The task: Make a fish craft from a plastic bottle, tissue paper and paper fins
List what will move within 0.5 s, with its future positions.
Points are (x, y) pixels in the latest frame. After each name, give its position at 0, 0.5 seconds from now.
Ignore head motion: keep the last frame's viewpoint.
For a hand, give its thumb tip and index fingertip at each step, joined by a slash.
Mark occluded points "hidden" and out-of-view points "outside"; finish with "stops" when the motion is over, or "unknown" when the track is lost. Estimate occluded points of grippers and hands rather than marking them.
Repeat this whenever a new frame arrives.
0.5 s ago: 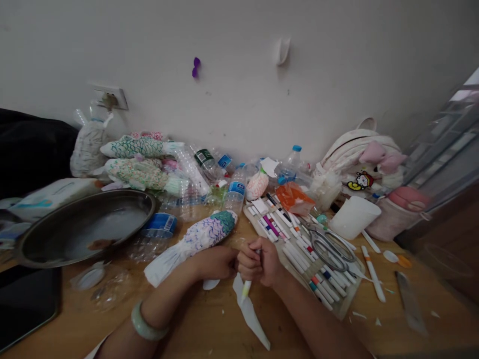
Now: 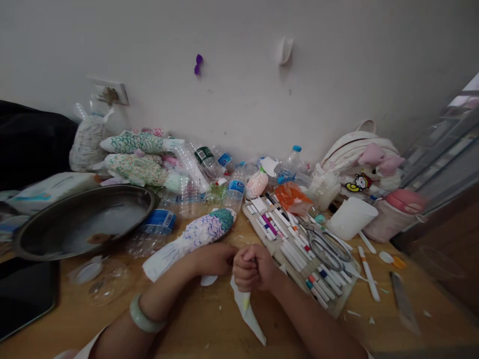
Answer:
white marker with yellow tip: (247, 293) (249, 308)
right hand: (244, 266)/(255, 268) (246, 284)/(256, 279)

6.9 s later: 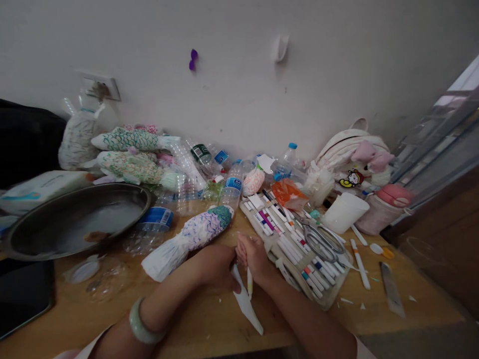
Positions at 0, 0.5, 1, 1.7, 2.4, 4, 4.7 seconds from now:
white marker with yellow tip: hidden hidden (267, 240) (256, 239) (250, 239) hidden hidden
left hand: (237, 291)/(238, 274) (236, 293)/(238, 276) (251, 258)/(248, 246) (244, 228)/(253, 234) (253, 242)/(250, 247) (273, 207)/(270, 201) (276, 212)/(273, 207)

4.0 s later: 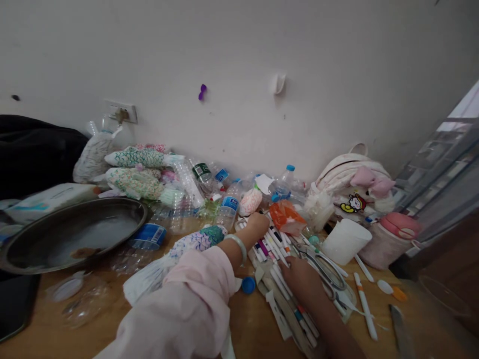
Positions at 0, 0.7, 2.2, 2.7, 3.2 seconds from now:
white marker with green band: hidden hidden hidden (297, 226) (256, 257)
left hand: (268, 230)/(266, 224) (271, 236)/(268, 230) (286, 248)/(285, 232) (266, 227)/(271, 221) unknown
right hand: (283, 262)/(284, 267) (280, 257)/(279, 259) (295, 249)/(294, 250) (326, 240)/(333, 255) (241, 251)/(250, 267)

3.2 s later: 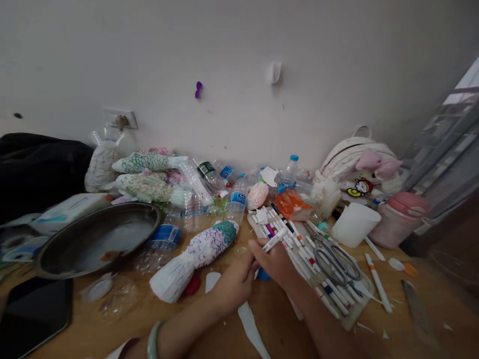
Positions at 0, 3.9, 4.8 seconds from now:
white marker with green band: (270, 245) (267, 316) (266, 276)
right hand: (255, 241)/(266, 255) (251, 322)/(258, 332) unknown

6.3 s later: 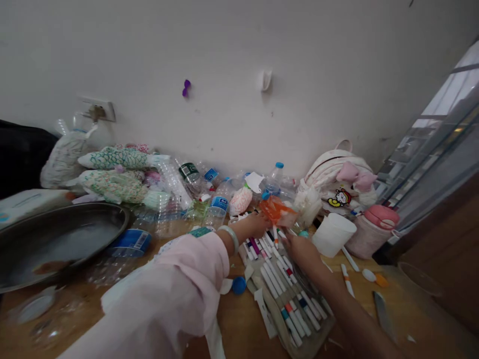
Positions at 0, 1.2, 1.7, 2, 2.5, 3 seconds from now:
white marker with green tip: hidden hidden hidden hidden (335, 249) (234, 253)
right hand: (285, 239)/(284, 240) (297, 251)/(288, 253) (277, 240)/(274, 239) (329, 262)/(328, 266) (337, 244)/(336, 247) (225, 252)/(227, 256)

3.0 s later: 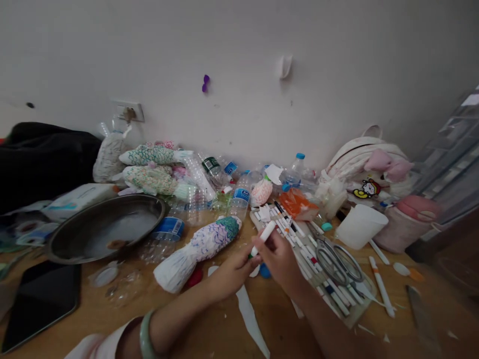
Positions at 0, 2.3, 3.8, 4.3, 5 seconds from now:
white marker with green tip: (263, 239) (255, 270) (262, 263) (253, 268) (255, 264)
right hand: (255, 238)/(256, 242) (244, 272)/(250, 274) (249, 264)/(255, 267) (244, 270)/(248, 271) (247, 267)/(251, 268)

